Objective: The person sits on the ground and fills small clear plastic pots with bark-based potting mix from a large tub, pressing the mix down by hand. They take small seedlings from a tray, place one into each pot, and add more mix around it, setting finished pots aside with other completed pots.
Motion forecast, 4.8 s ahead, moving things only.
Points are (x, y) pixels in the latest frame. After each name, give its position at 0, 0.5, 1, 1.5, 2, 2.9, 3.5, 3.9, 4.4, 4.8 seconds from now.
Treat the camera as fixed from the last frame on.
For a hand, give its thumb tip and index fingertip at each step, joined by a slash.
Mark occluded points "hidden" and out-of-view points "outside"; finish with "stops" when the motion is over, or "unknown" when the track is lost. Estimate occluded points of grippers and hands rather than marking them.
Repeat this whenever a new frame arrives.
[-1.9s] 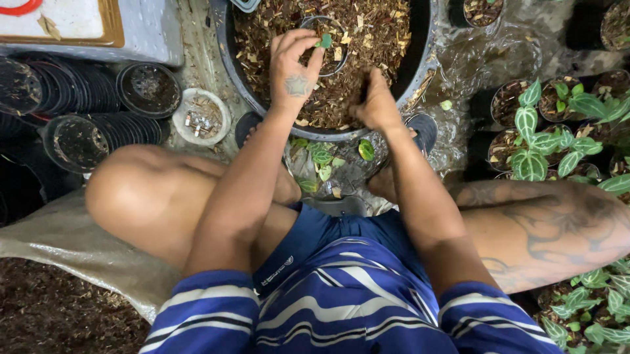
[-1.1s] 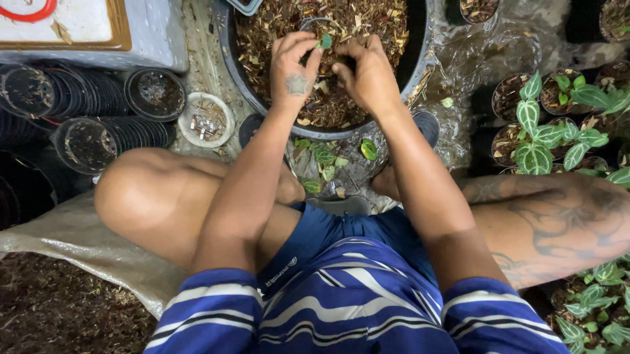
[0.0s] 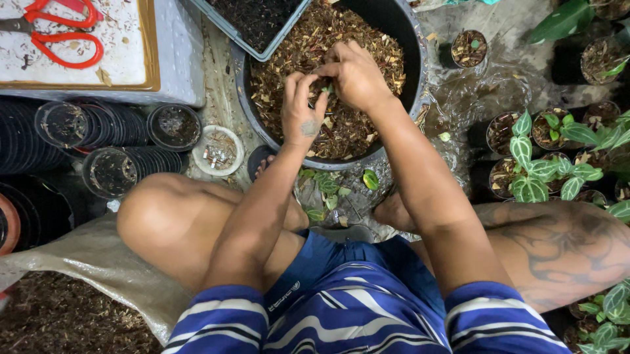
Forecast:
left hand: (326, 93)/(315, 77) (307, 78)/(303, 66) (319, 105)/(317, 82) (322, 92)/(319, 87) (316, 93)/(317, 86) (317, 106)/(302, 95) (306, 87)/(307, 77) (309, 82)/(306, 70) (314, 81)/(314, 66) (303, 89)/(301, 79)
right hand: (332, 83)/(317, 74) (350, 131)/(373, 97) (361, 114)/(367, 99) (343, 112)/(340, 82) (342, 109)/(331, 99) (340, 125)/(360, 101) (341, 82)/(333, 69) (333, 72)/(323, 63) (326, 85)/(324, 74) (330, 80)/(328, 69)

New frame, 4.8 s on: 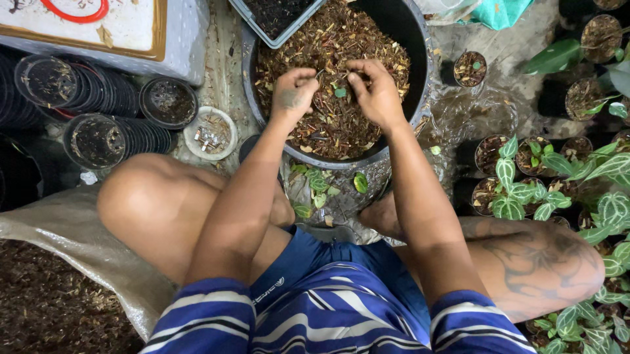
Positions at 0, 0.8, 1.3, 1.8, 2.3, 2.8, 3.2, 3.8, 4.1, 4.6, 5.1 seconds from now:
small plastic pot with bark mix: (335, 93) (333, 87) (333, 90) (335, 89) (343, 89) (363, 102) (360, 86) (350, 108) (353, 109) (348, 95) (348, 101)
small green seedling: (340, 92) (338, 86) (337, 91) (339, 91) (348, 92) (368, 108) (364, 91) (354, 113) (359, 112) (353, 94) (353, 102)
left hand: (316, 83)/(314, 72) (318, 94)/(317, 61) (330, 101)/(330, 80) (323, 91)/(312, 67) (324, 92)/(322, 78) (344, 99)/(345, 83) (339, 93)/(337, 70) (348, 82)/(336, 90) (349, 87)/(348, 90) (340, 73)/(330, 73) (346, 79)/(337, 83)
right hand: (347, 78)/(346, 66) (361, 91)/(366, 70) (347, 93)/(343, 78) (357, 108)/(369, 93) (372, 98)/(379, 84) (373, 95)/(360, 71) (387, 73)/(387, 63) (369, 84)/(366, 88) (367, 84)/(367, 85) (367, 86)/(369, 72) (361, 90)/(364, 80)

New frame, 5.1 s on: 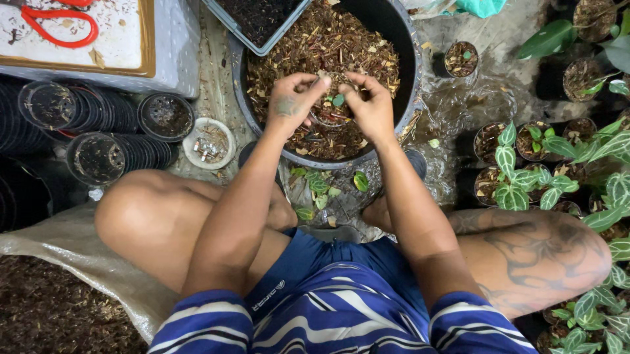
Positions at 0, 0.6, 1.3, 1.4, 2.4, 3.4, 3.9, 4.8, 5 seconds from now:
small plastic pot with bark mix: (333, 100) (326, 87) (321, 88) (321, 86) (321, 88) (322, 87) (333, 86) (332, 100) (333, 106)
small green seedling: (338, 100) (325, 89) (326, 84) (325, 81) (327, 85) (328, 84) (338, 81) (336, 100) (337, 107)
left hand: (327, 78)/(321, 83) (305, 79)/(305, 82) (325, 92)/(313, 72) (325, 89)/(314, 71) (315, 103)/(313, 89) (313, 105)/(300, 90) (314, 93)/(311, 82) (327, 83)/(316, 81) (328, 82)/(322, 85)
right hand: (344, 88)/(347, 78) (356, 73)/(350, 73) (349, 104)/(350, 88) (345, 103)/(342, 87) (338, 110)/(324, 98) (334, 121)/(325, 105) (362, 87)/(361, 74) (352, 93)/(356, 92) (348, 91)/(348, 86)

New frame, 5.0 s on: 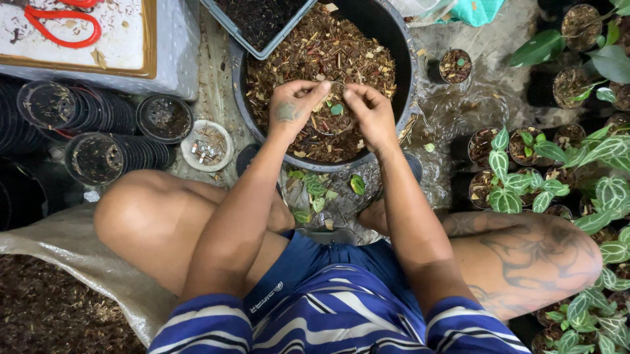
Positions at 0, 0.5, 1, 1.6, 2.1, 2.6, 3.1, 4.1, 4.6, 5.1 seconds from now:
small plastic pot with bark mix: (333, 108) (333, 106) (337, 93) (336, 70) (331, 64) (341, 77) (335, 82) (341, 111) (341, 86) (358, 76)
small green seedling: (337, 109) (338, 107) (341, 93) (342, 65) (337, 58) (349, 79) (342, 83) (344, 115) (346, 87) (364, 76)
left hand: (328, 84)/(322, 88) (329, 88)/(324, 86) (320, 90)/(317, 76) (315, 77)/(310, 65) (314, 78)/(306, 65) (336, 98)/(318, 68) (335, 102)/(321, 67) (338, 86)/(331, 85) (326, 87)/(327, 76) (345, 83)/(345, 70)
right hand: (347, 94)/(347, 89) (351, 91)/(349, 95) (361, 91)/(353, 82) (368, 82)/(366, 70) (373, 86)/(362, 69) (366, 86)/(371, 72) (348, 98)/(360, 75) (359, 85)/(361, 97) (376, 86)/(371, 76) (389, 89)/(384, 85)

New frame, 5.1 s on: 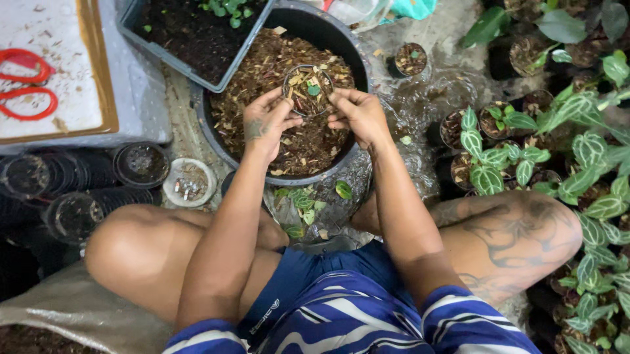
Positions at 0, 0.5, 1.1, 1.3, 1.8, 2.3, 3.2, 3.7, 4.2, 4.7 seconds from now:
small plastic pot with bark mix: (308, 90) (393, 62) (417, 98) (413, 95) stops
small green seedling: (313, 89) (402, 61) (421, 99) (417, 95) stops
empty dark plastic pot: (73, 216) (73, 216) (73, 216) (73, 216) (73, 216) (73, 216) (73, 216) (74, 219) (85, 212) (6, 172)
left hand: (289, 101)/(288, 89) (350, 80)/(343, 60) (304, 154)/(308, 119) (310, 151)/(314, 113) (302, 155)/(307, 118) (249, 119)/(235, 105) (83, 86)/(88, 91) (171, 79)/(164, 70) (211, 79)/(189, 56) (226, 78)/(213, 58)
right hand: (334, 98)/(330, 94) (430, 78)/(425, 72) (437, 95)/(432, 95) (434, 88)/(431, 87) (434, 86)/(434, 85) (402, 57)/(396, 63) (255, 137)/(257, 128) (38, 227)/(31, 213) (40, 211)/(41, 203) (7, 193)/outside

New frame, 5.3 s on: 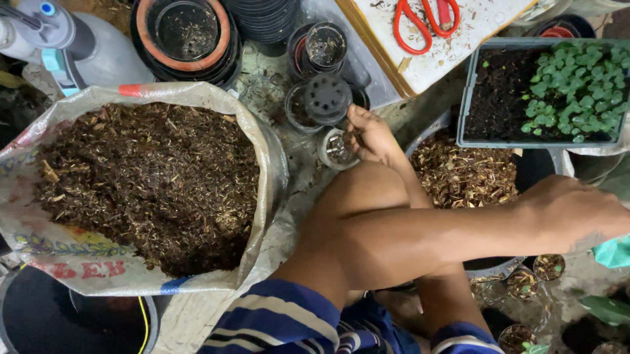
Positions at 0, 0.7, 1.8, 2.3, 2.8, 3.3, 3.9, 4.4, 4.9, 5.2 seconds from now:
empty dark plastic pot: (328, 98) (434, 142) (503, 163) (498, 163) (490, 168) (494, 175) (492, 175) (492, 177) (503, 181) (500, 179)
left hand: (581, 232)/(621, 228) (579, 188)/(581, 184) (533, 143)/(546, 138) (528, 154)/(533, 143) (522, 158)/(522, 150) (529, 168)/(539, 159) (521, 166)/(523, 159) (522, 169)/(525, 162) (532, 173)/(556, 170) (525, 172)/(551, 168)
right hand: (352, 106)/(352, 116) (462, 164)/(461, 156) (427, 205)/(436, 172) (482, 213)/(495, 190) (468, 255)/(500, 229) (451, 245)/(476, 221) (489, 243)/(540, 225) (438, 251)/(489, 243) (476, 242)/(498, 233) (521, 240)/(530, 234)

